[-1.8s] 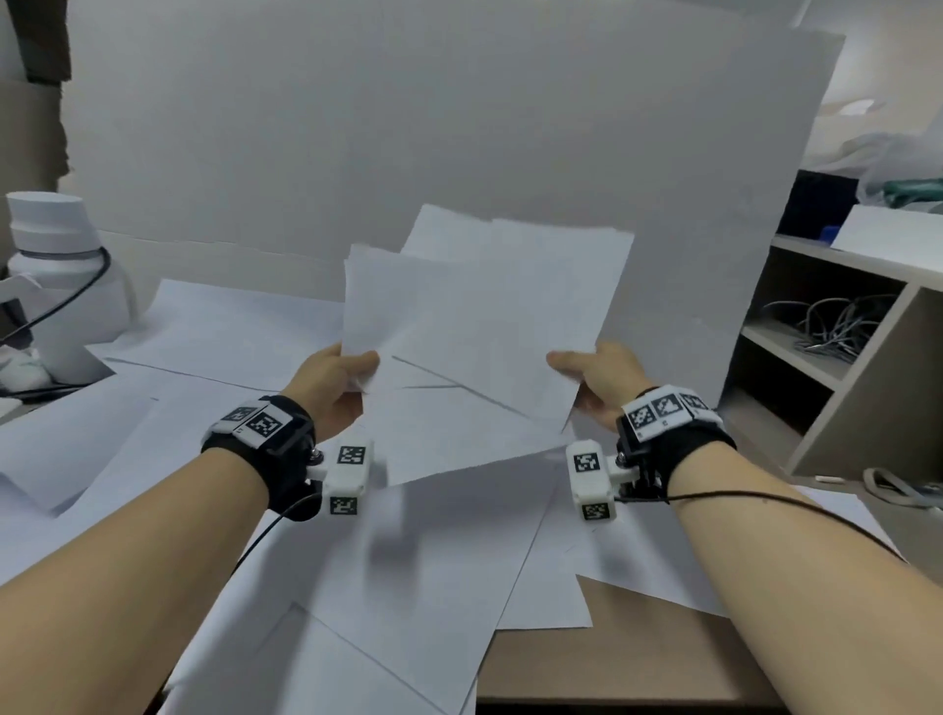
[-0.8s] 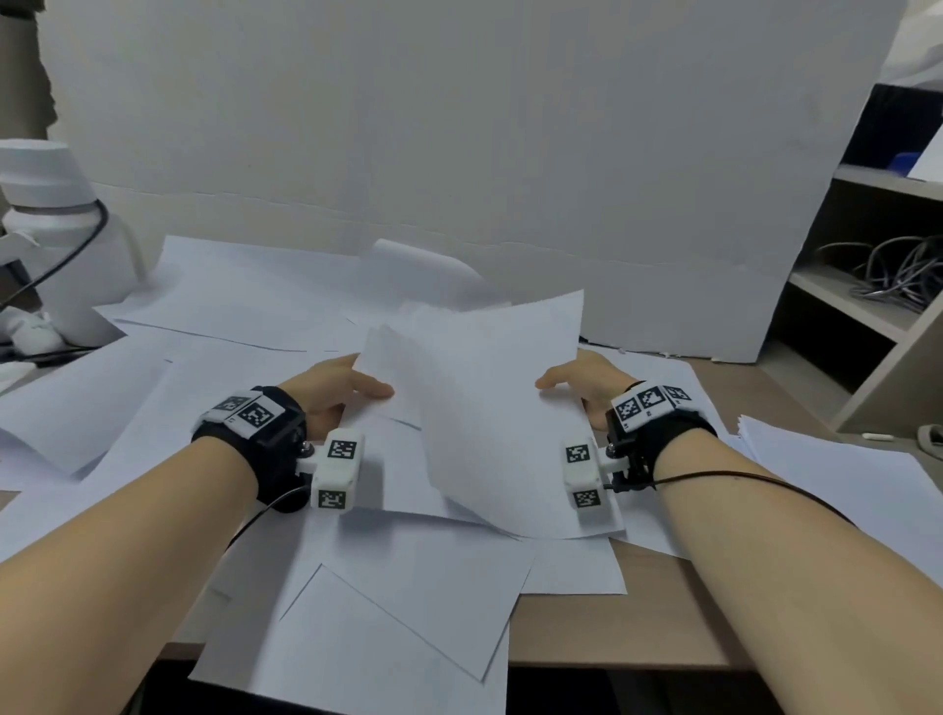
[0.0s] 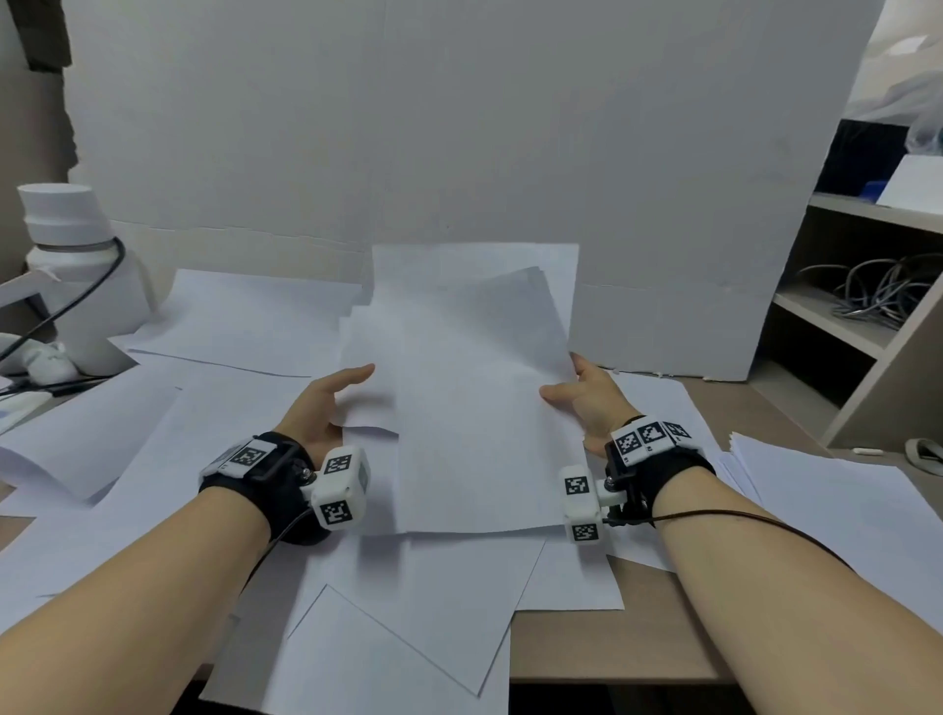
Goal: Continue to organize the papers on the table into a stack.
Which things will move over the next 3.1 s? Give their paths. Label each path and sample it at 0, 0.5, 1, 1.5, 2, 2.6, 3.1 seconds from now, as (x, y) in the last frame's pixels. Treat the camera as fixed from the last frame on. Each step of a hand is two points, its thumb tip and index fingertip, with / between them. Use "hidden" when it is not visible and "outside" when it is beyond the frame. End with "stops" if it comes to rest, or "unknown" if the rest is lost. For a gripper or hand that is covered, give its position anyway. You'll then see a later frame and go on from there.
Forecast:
bundle of white paper sheets: (469, 395) (469, 392) (467, 363) (431, 368) (402, 337) (399, 347) (411, 363)
few overlapping white sheets: (449, 582) (449, 582) (449, 582) (449, 582) (449, 582) (428, 536) (529, 434)
left hand: (379, 373)/(374, 381) (414, 422)/(414, 423) (420, 376)/(416, 373) (376, 393)/(375, 378) (353, 386)/(351, 356) (355, 393)/(353, 363) (363, 398)/(365, 368)
right hand: (543, 397)/(537, 362) (537, 381)/(529, 362) (535, 325)/(528, 312) (566, 307)/(572, 319) (563, 426)/(587, 428) (532, 464)/(557, 474) (638, 362)/(640, 370)

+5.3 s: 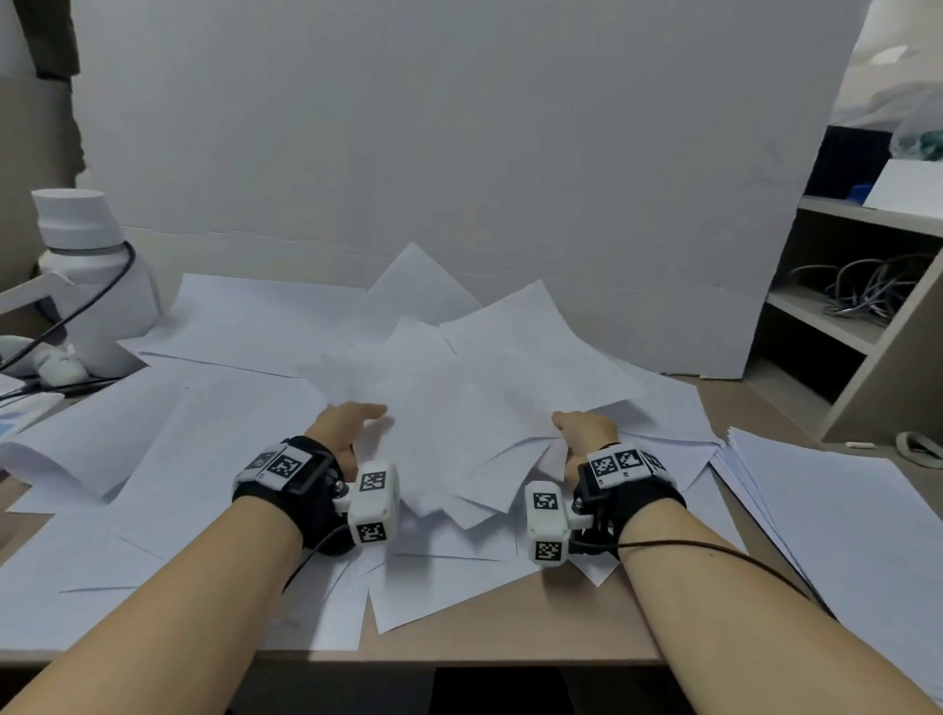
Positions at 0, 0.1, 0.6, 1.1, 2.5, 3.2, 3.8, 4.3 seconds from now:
bundle of white paper sheets: (469, 405) (467, 410) (422, 409) (442, 410) (421, 383) (426, 393) (416, 375) (421, 383)
left hand: (383, 411)/(370, 418) (387, 434)/(379, 430) (345, 430)/(348, 413) (380, 428)/(388, 431) (318, 407)/(329, 402) (339, 410)/(348, 401) (337, 400)/(345, 387) (339, 407)/(348, 395)
right hand: (557, 416)/(560, 419) (540, 422)/(546, 421) (583, 418)/(585, 414) (497, 434)/(483, 421) (586, 312)/(581, 325) (537, 296)/(538, 300) (505, 347)/(520, 344) (490, 377)/(505, 365)

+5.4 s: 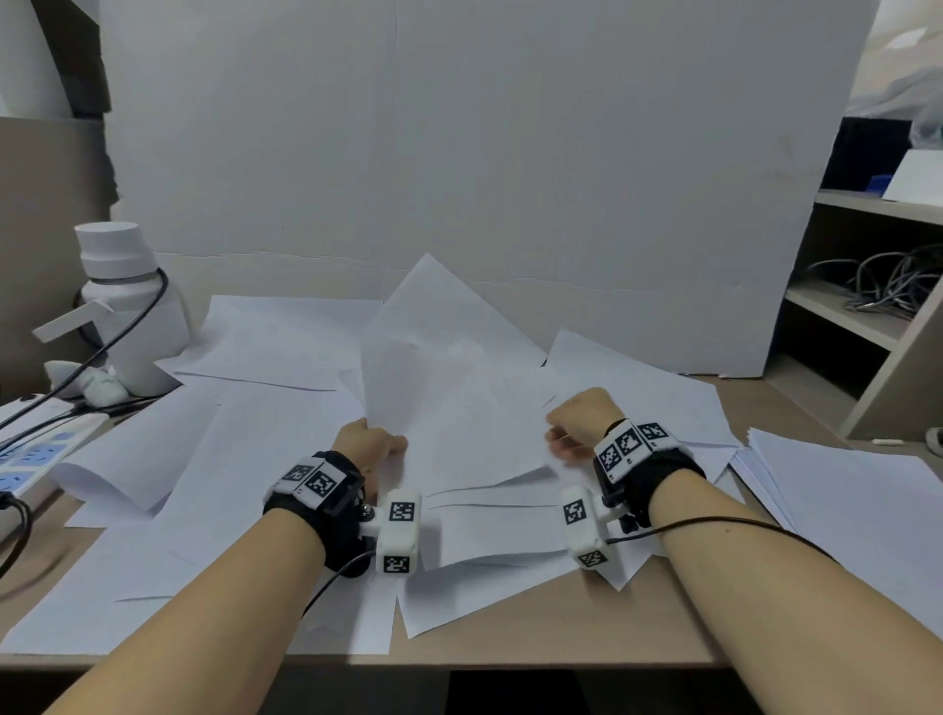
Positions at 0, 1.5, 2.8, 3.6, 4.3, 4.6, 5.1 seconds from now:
bundle of white paper sheets: (464, 427) (438, 397) (467, 393) (422, 429) (422, 433) (398, 416) (412, 423)
left hand: (401, 452)/(392, 440) (366, 421)/(366, 422) (385, 408)/(394, 414) (347, 417)/(362, 418) (357, 432)/(351, 416) (329, 421)/(332, 405) (355, 424)/(355, 404)
right hand: (553, 424)/(555, 427) (583, 407)/(583, 406) (546, 405)/(544, 402) (482, 425)/(502, 422) (508, 396)/(526, 394) (512, 386)/(523, 387) (538, 312)/(532, 313)

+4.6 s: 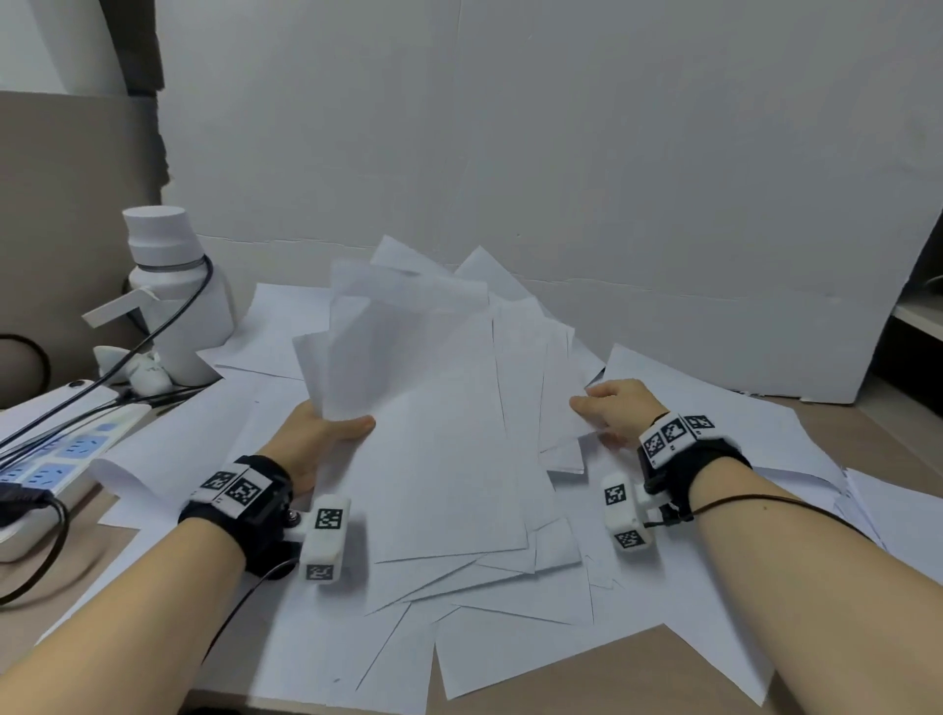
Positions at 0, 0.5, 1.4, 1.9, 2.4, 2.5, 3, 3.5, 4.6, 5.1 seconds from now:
bundle of white paper sheets: (442, 427) (459, 440) (455, 391) (471, 367) (476, 348) (478, 357) (485, 414) (475, 421) (486, 459) (472, 317)
left hand: (370, 430)/(374, 411) (398, 440)/(399, 414) (361, 399)/(373, 389) (409, 405)/(430, 418) (406, 416)/(427, 419) (411, 410)/(435, 412) (433, 427)/(434, 408) (402, 441)/(409, 419) (431, 444)/(430, 431) (435, 339)/(424, 308)
right hand: (568, 401)/(579, 403) (604, 322)/(597, 323) (594, 332)/(594, 341) (602, 320)/(601, 326) (670, 247)/(664, 264) (648, 271)/(643, 281) (604, 389)/(614, 393) (604, 341)/(603, 339) (561, 358)/(561, 374) (563, 293)/(567, 282)

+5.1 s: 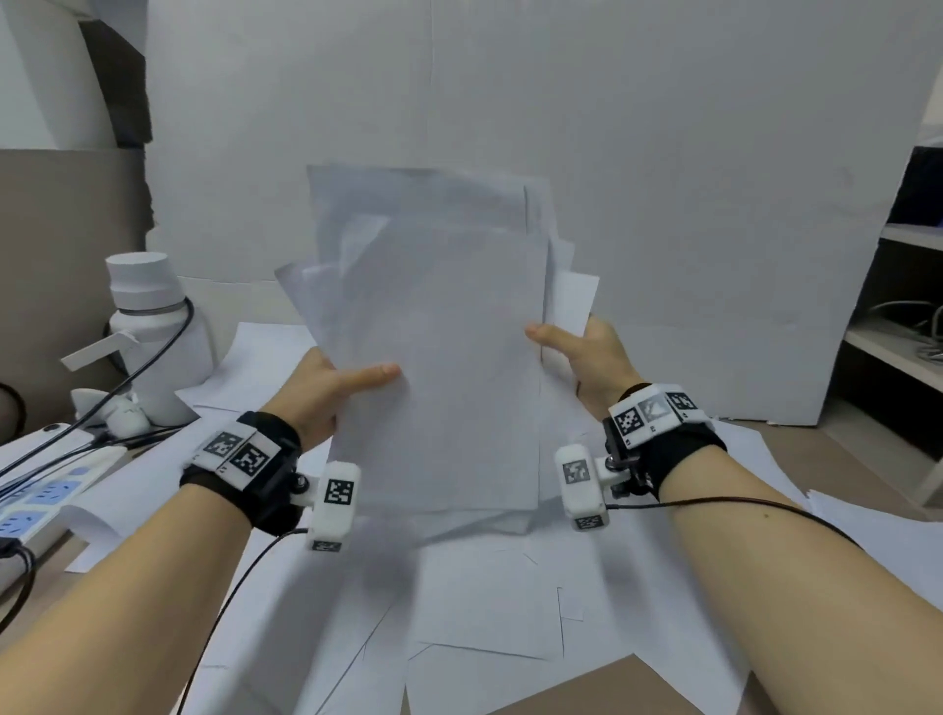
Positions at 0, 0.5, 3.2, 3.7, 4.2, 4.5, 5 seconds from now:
bundle of white paper sheets: (442, 354) (453, 286) (467, 402) (481, 412) (486, 416) (484, 419) (518, 475)
pair of white sheets: (744, 464) hidden hidden (663, 502) (652, 484) (680, 430) (651, 278)
left hand: (405, 377)/(396, 346) (389, 324)/(384, 299) (452, 439)/(446, 423) (459, 445)/(455, 428) (459, 447)/(455, 433) (458, 454)/(453, 437) (452, 468)/(461, 452)
right hand: (528, 329)/(532, 318) (534, 296)/(554, 257) unknown

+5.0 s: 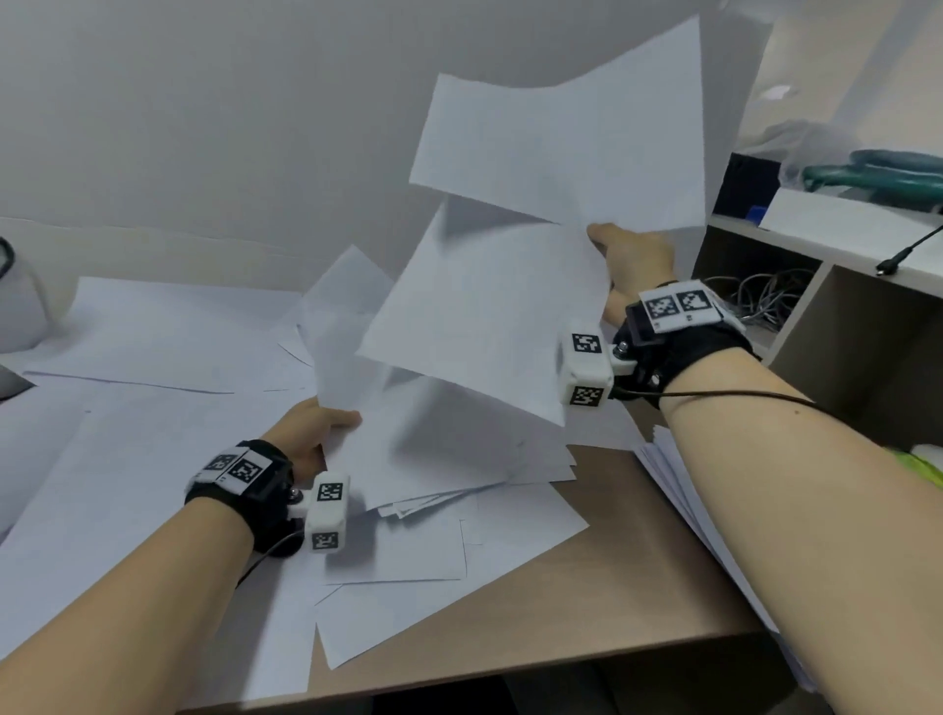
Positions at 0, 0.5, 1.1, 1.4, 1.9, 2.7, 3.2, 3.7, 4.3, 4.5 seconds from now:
bundle of white paper sheets: (420, 427) (381, 456) (374, 434) (356, 443) (317, 446) (315, 439) (365, 488) (346, 413) (371, 404) (379, 412)
pair of white sheets: (538, 229) (485, 361) (487, 407) (486, 394) (424, 384) (405, 407) hidden hidden hidden hidden
single white sheet: (604, 427) (604, 427) (604, 427) (604, 427) (604, 427) (604, 427) (604, 427) (522, 413) (534, 437) (534, 438)
left hand: (354, 425)/(363, 410) (329, 412)/(353, 419) (328, 416)/(328, 423) (286, 401)/(293, 418) (309, 390)/(327, 413) (249, 428)/(261, 417) (305, 451)/(316, 452) (279, 439)/(275, 423) (317, 441)/(318, 416) (324, 447)/(328, 421)
right hand: (585, 239)/(592, 241) (543, 368)/(549, 385) (545, 423)/(550, 427) (543, 392)/(554, 397) (468, 387)/(476, 389) (492, 388)/(505, 386) (442, 411)/(445, 394) (549, 396)/(559, 397) (550, 417)/(563, 422) (559, 422)/(570, 424)

